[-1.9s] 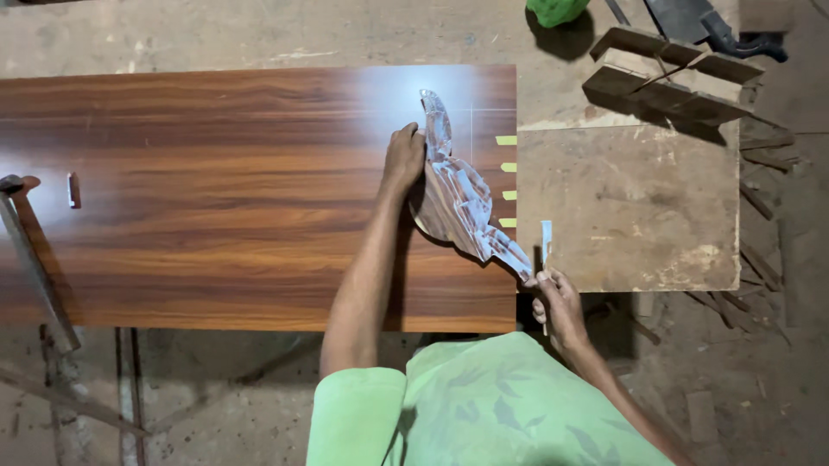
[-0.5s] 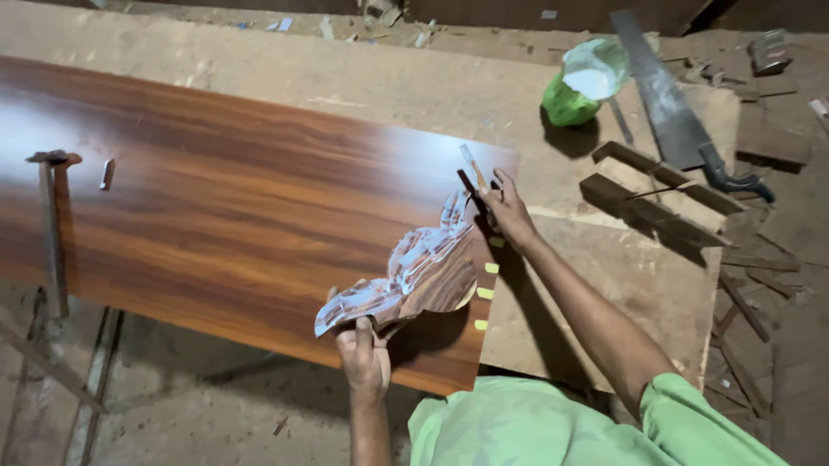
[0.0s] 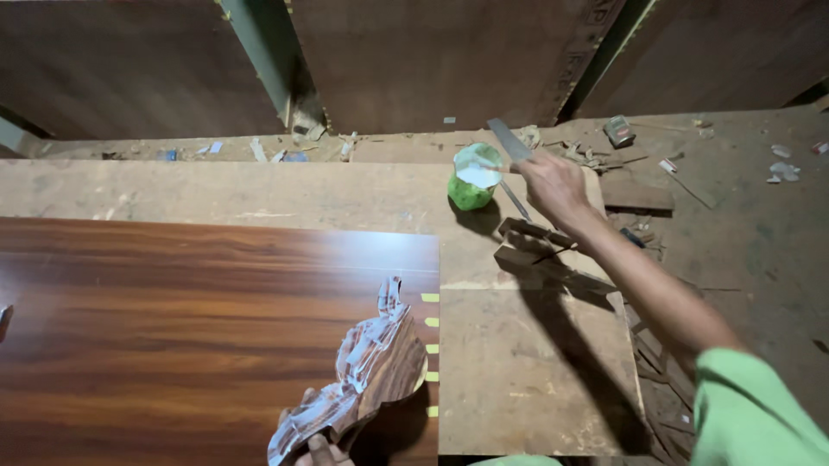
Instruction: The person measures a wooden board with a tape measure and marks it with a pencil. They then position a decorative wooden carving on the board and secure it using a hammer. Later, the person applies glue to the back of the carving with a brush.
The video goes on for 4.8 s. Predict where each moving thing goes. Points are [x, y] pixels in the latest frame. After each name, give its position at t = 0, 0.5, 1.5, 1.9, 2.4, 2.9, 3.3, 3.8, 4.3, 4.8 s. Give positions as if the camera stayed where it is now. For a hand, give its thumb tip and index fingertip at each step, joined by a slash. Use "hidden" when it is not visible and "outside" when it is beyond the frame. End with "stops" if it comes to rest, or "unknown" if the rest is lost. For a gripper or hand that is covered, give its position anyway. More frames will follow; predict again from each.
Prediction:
wooden-handled glue brush: [508, 168] [494, 147] [423, 362] [430, 332] [434, 314] [432, 314] [439, 303] [438, 313] [443, 310] [429, 314]
left hand: [305, 409]/[291, 398] [304, 409]/[298, 399] [333, 444]/[304, 424] [334, 442]/[303, 422] [331, 443]/[301, 423] [329, 445]/[301, 422] stops
right hand: [532, 181]/[517, 171] [505, 149]/[504, 150] [455, 362]/[436, 353] [457, 341]/[436, 329] [459, 328]/[440, 317] [463, 324]/[444, 312] [465, 320]/[449, 309] [468, 320]/[447, 308] [473, 318]/[450, 306] [453, 323]/[434, 317]

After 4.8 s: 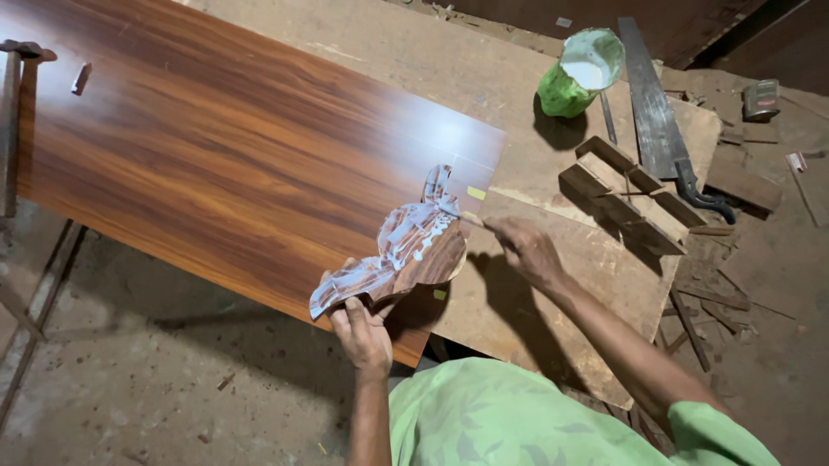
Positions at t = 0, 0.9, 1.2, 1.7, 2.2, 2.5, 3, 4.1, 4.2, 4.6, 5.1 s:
wooden-handled glue brush: [479, 221] [499, 231] [482, 225] [487, 259] [496, 245] [486, 276] [472, 252] [630, 60] [622, 70] [594, 150] [479, 264]
left hand: [348, 299]/[327, 273] [343, 300]/[321, 272] [342, 300]/[320, 272] [340, 300]/[320, 273] [339, 298]/[320, 271] [341, 297]/[321, 272] [354, 287]/[350, 274] [366, 293]/[341, 272] [367, 292]/[347, 269] [379, 306]/[355, 281] [388, 296]/[364, 268]
right hand: [500, 239]/[484, 226] [516, 249]/[504, 234] [507, 244]/[486, 225] [516, 271]/[496, 252] [522, 266]/[507, 249] [516, 288]/[497, 267] [505, 282]/[483, 259] [644, 68]/[629, 68] [645, 80]/[627, 68] [613, 167]/[608, 153] [498, 286]/[483, 268]

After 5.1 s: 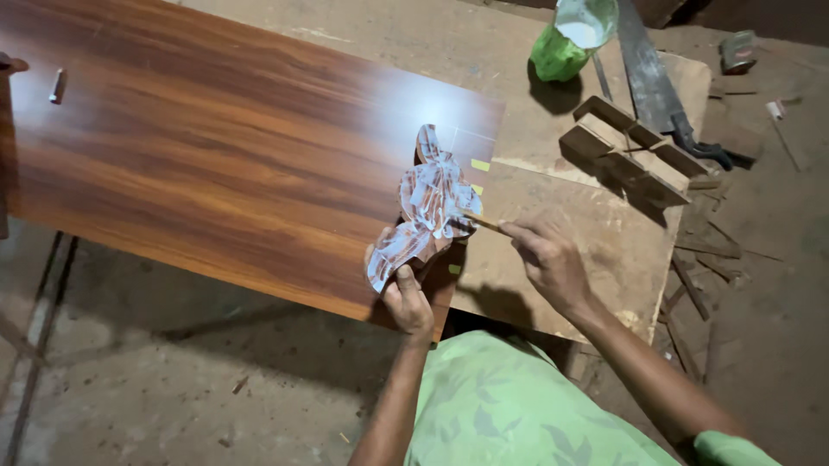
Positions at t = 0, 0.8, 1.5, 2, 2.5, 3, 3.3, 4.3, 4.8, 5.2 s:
decorative wooden carving: [430, 210] [425, 211] [418, 215] [415, 212] stops
wooden-handled glue brush: [492, 227] [466, 242] [476, 258] [494, 242] [489, 255] [448, 231] [460, 234] [456, 180] [474, 195] [481, 177]
left hand: [403, 269]/[375, 245] [394, 266]/[367, 243] [384, 268]/[358, 245] [365, 271]/[346, 242] [366, 267]/[348, 239] [372, 263]/[351, 238] stops
right hand: [514, 247]/[497, 230] [500, 270]/[484, 245] [511, 273]/[495, 251] [516, 262]/[509, 244] [514, 267]/[500, 249] [480, 246]/[457, 224] [488, 248]/[467, 224] [484, 201]/[466, 181] [513, 219]/[486, 201] [526, 174]/[498, 170]

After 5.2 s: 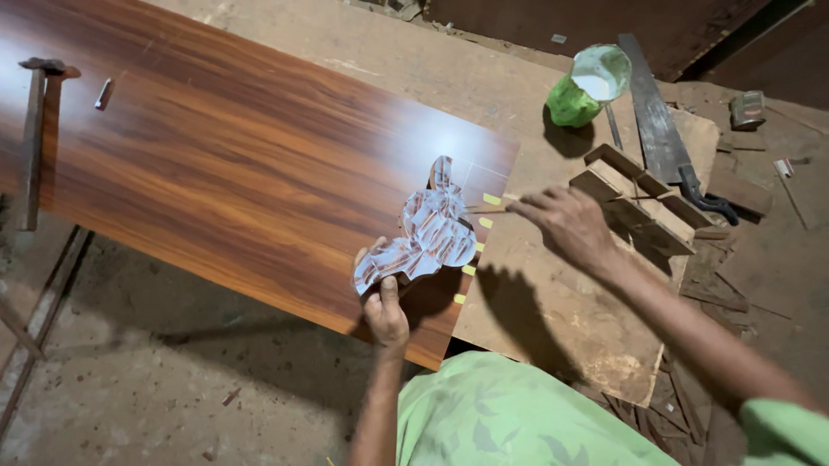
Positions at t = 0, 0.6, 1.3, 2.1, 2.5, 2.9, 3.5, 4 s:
decorative wooden carving: [429, 234] [424, 235] [416, 237] [407, 242] [409, 240] [415, 237] [378, 250] [155, 306]
wooden-handled glue brush: [495, 210] [490, 211] [630, 104] [606, 77] [606, 79] [630, 86] [630, 86] hidden
left hand: [390, 276]/[369, 250] [384, 278]/[366, 252] [359, 274]/[372, 259] [335, 291]/[335, 278] [341, 287]/[335, 275] [357, 281]/[345, 263] [289, 307]/[275, 278] [66, 411]/[73, 356]
right hand: [538, 210]/[511, 204] [521, 230]/[497, 211] [648, 136]/[642, 111] [631, 108]/[617, 86] [627, 103]/[615, 84] [645, 170]/[660, 135] [462, 258]/[483, 218] [173, 378]/[173, 348]

